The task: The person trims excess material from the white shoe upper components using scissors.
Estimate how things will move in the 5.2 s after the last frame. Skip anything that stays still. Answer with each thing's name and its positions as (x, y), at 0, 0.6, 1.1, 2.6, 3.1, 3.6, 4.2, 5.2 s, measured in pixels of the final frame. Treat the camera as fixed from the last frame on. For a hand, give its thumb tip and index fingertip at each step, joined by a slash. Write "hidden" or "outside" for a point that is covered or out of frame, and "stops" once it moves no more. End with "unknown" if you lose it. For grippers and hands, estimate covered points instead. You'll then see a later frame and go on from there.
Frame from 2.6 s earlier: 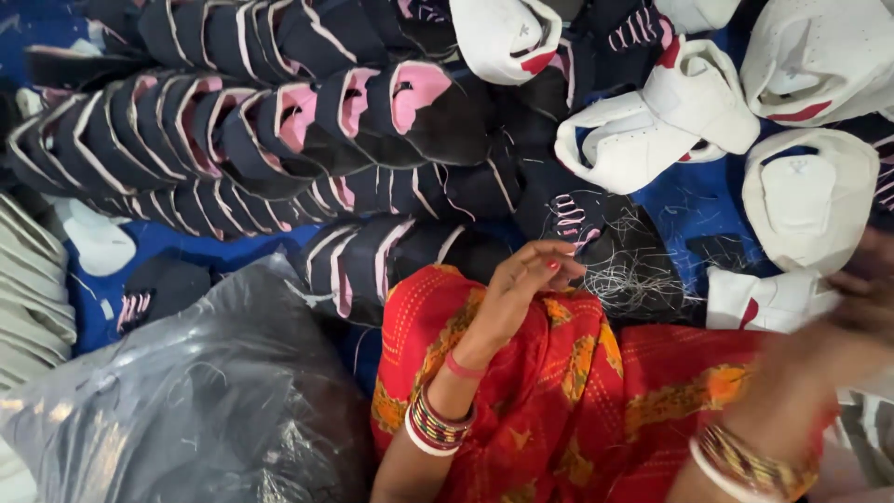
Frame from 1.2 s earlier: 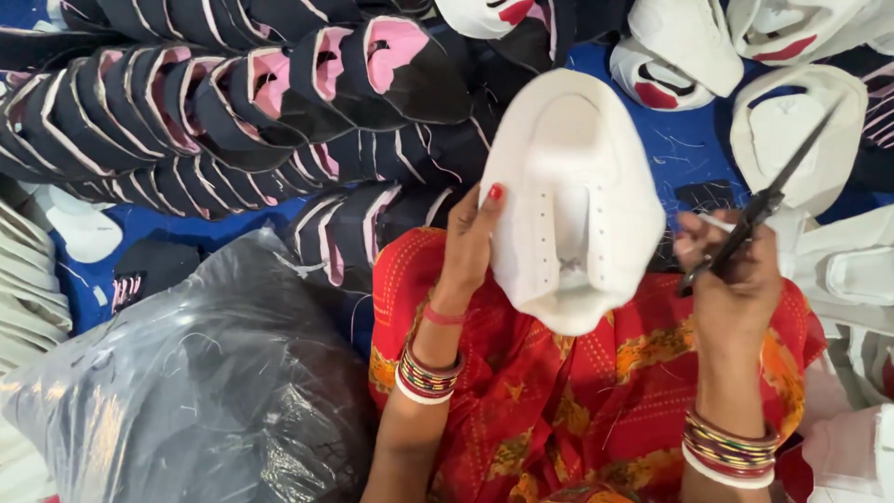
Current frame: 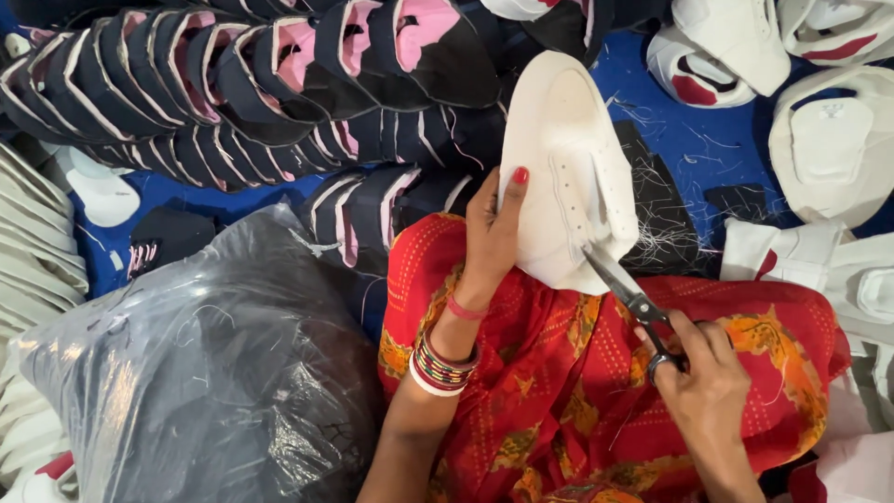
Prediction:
black-handled scissors: (638, 303) (656, 317) (768, 327) (580, 268) (676, 240) (624, 249) (687, 302) (621, 268)
white shoe upper with red heel: (566, 175) (574, 166) (712, 243) (593, 292) (601, 221) (601, 214) (614, 222) (620, 239)
left hand: (519, 175)/(534, 171) (541, 188)/(549, 174) (589, 244)/(606, 234) (550, 324)/(554, 287) (538, 238)/(557, 231) (521, 193)/(558, 197) (530, 194)/(580, 210) (541, 211)/(569, 255)
right hand: (674, 349)/(678, 314) (647, 334)/(657, 313) (737, 276)/(739, 232) (566, 273)/(582, 261) (666, 278)/(688, 242) (651, 304)/(664, 266) (643, 305)/(666, 293) (621, 304)/(636, 283)

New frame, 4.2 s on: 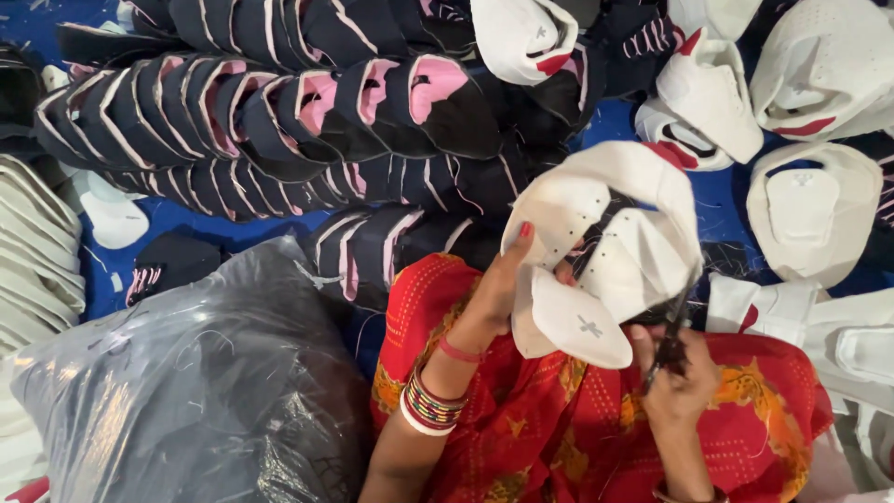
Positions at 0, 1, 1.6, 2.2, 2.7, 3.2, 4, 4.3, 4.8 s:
black-handled scissors: (672, 333) (611, 298) (689, 311) (862, 276) outside outside (684, 144) (543, 27) (577, 115)
white shoe upper with red heel: (603, 251) (608, 268) (593, 239) (729, 262) outside (850, 238) stops
white shoe upper with red heel: (522, 36) (522, 36) (522, 36) (522, 36) (522, 36) (522, 36) (522, 36) outside (491, 77)
white shoe upper with red heel: outside outside outside outside outside outside (570, 259) (573, 264) (565, 274)
white perforated shoe upper with red heel: (820, 70) (820, 70) (820, 70) (820, 70) (820, 70) outside (655, 113) (657, 135) (657, 135)
left hand: (529, 225)/(573, 242) (538, 241)/(563, 283) (544, 246)/(568, 256) (637, 339)/(650, 274) (595, 315)/(610, 281) (545, 322)/(553, 306) (553, 255)/(535, 207) (552, 266)/(553, 234) (499, 223)/(484, 190)
right hand: (632, 335)/(653, 323) (611, 332)/(625, 312) (632, 328)/(647, 318) (783, 278)/(822, 278) outside outside (656, 185)/(680, 165) (553, 64)/(571, 37) (559, 152)/(586, 139)

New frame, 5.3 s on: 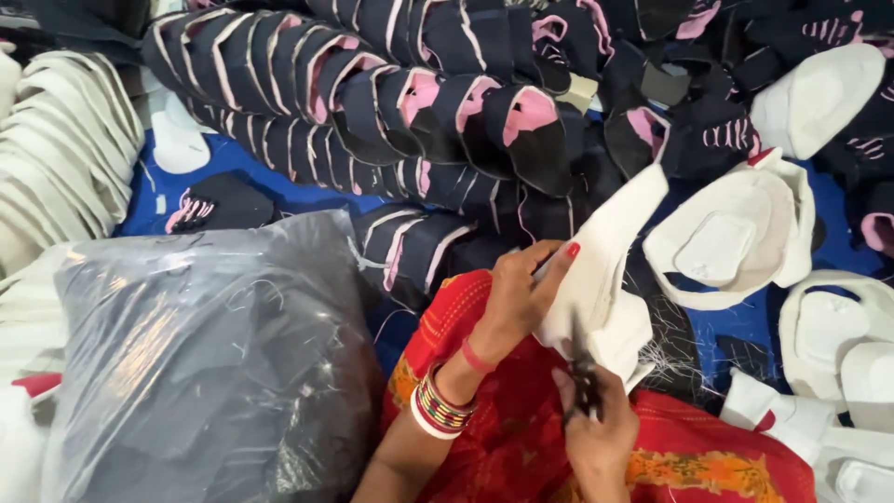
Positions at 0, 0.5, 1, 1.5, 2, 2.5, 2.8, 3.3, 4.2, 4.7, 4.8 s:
black-handled scissors: (581, 366) (612, 355) (662, 373) (812, 383) (862, 422) (837, 414) (833, 411) (785, 396) (820, 404) outside outside
white shoe upper with red heel: (601, 263) (612, 278) (611, 276) (692, 320) (761, 328) (754, 321) (742, 325) (692, 360) (718, 330) hidden hidden
white shoe upper with red heel: (624, 340) (624, 340) (624, 340) hidden hidden hidden hidden hidden hidden (648, 367) (647, 362)
left hand: (571, 254)/(573, 248) (562, 247)/(571, 241) (508, 225)/(528, 236) (571, 260)/(534, 208) (625, 334)/(635, 279) (627, 336)/(631, 273) (610, 323)/(628, 280) (616, 321)/(607, 322) (638, 342)/(658, 357) (649, 367)/(641, 326) (652, 376)/(632, 320)
right hand: (577, 398)/(591, 365) (601, 391)/(642, 371) (615, 393)/(635, 376) (731, 398)/(741, 390) (782, 429)/(788, 384) (771, 419)/(772, 382) (773, 417)/(770, 383) (750, 415)/(732, 383) (724, 401)/(773, 395) unknown

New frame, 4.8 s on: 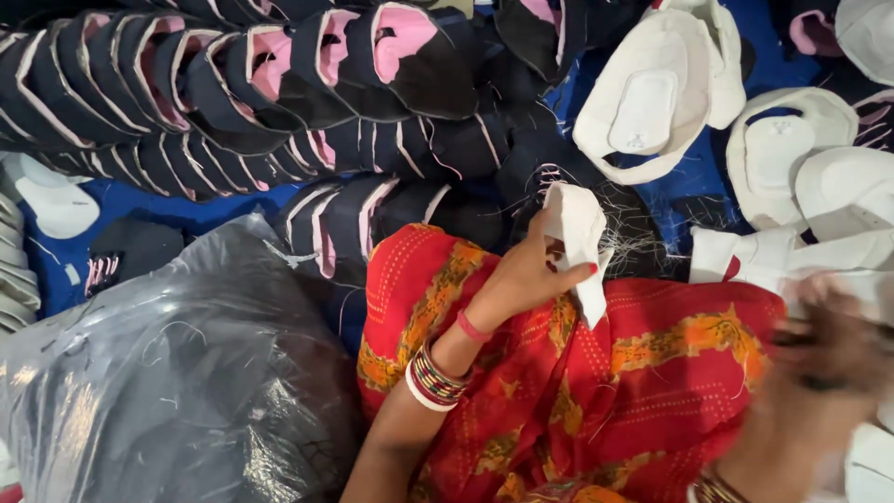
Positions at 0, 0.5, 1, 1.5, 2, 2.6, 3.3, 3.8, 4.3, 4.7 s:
black-handled scissors: (810, 356) (685, 251) (713, 269) (606, 305) (609, 300) (616, 322) (600, 318) (654, 268) (709, 227) (684, 281)
white shoe upper with red heel: (580, 249) (589, 249) (554, 247) (543, 253) (544, 265) (535, 255) (541, 254) (556, 252) (632, 235) (528, 183)
left hand: (583, 261)/(552, 213) (573, 281)/(583, 231) (529, 215)/(540, 212) (513, 211)/(523, 205) (524, 217)/(534, 216) (509, 204)/(519, 200) (519, 209)/(528, 204) (499, 214)/(512, 206) (595, 279)/(588, 203) (528, 255)/(534, 203)
right hand: (778, 285)/(807, 268) (610, 267)/(650, 249) (665, 291)/(705, 273) (597, 337)/(626, 311) (610, 326)/(641, 301) (622, 346)/(643, 321) (613, 342)/(624, 316) (632, 302)/(620, 277) (631, 258)/(654, 254) (618, 304)/(643, 275)

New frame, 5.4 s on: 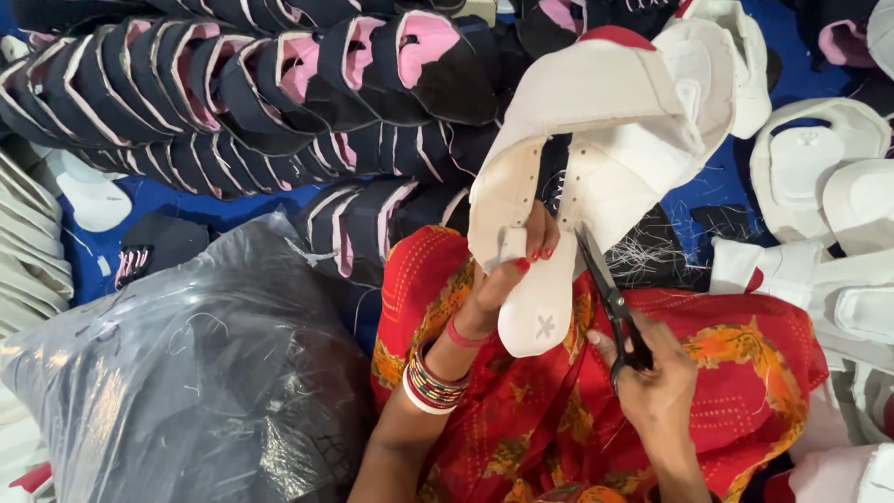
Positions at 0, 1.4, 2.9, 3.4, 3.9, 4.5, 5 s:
black-handled scissors: (612, 300) (637, 287) (671, 183) (807, 192) (753, 231) (618, 284) (613, 285)
white shoe upper with red heel: (580, 175) (601, 180) hidden hidden hidden hidden hidden
white perforated shoe upper with red heel: (696, 77) (696, 77) (691, 112) (662, 161) (577, 253) (563, 203) (577, 210)
left hand: (531, 259)/(536, 225) (532, 266)/(548, 198) (553, 242)/(569, 220) (540, 231)/(545, 209) (512, 210)/(526, 189) (538, 226)/(560, 203) (545, 233)/(569, 210)
right hand: (594, 338)/(620, 309) (620, 320)/(655, 297) (673, 210)/(689, 178) (725, 174)/(750, 161) (698, 260)/(673, 234) (621, 314)/(644, 295) (622, 320)/(635, 293)

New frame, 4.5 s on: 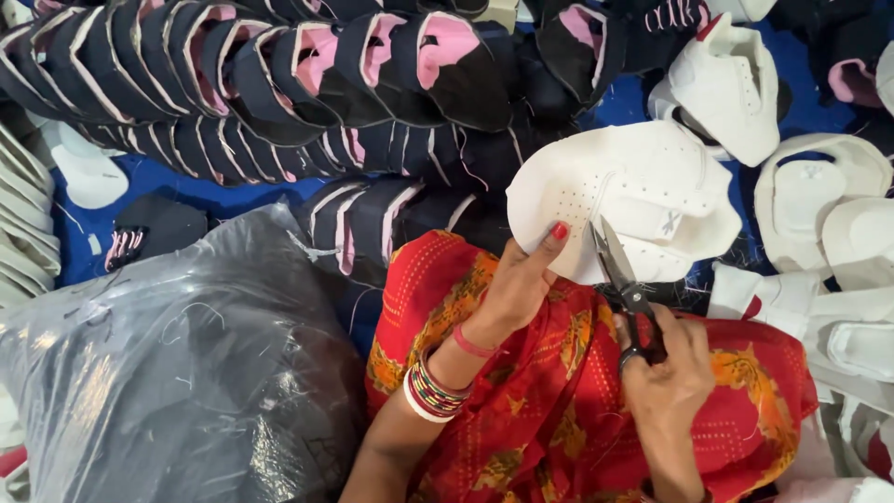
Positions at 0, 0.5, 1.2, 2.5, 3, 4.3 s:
black-handled scissors: (629, 293) (623, 295) (638, 319) (782, 275) (666, 287) (611, 316)
white perforated shoe upper with red heel: (622, 203) (630, 211) (606, 224) (686, 207) (651, 191) (641, 207)
left hand: (559, 230)/(579, 210) (566, 237)/(588, 217) (548, 221)/(571, 216) (565, 262)/(560, 187) (569, 233)/(577, 212) (567, 230)/(565, 198)
right hand: (628, 323)/(654, 306) (629, 330)/(645, 303) (668, 367)/(673, 327) (677, 298)/(722, 262) (643, 309)/(686, 292) (603, 352)/(608, 329)

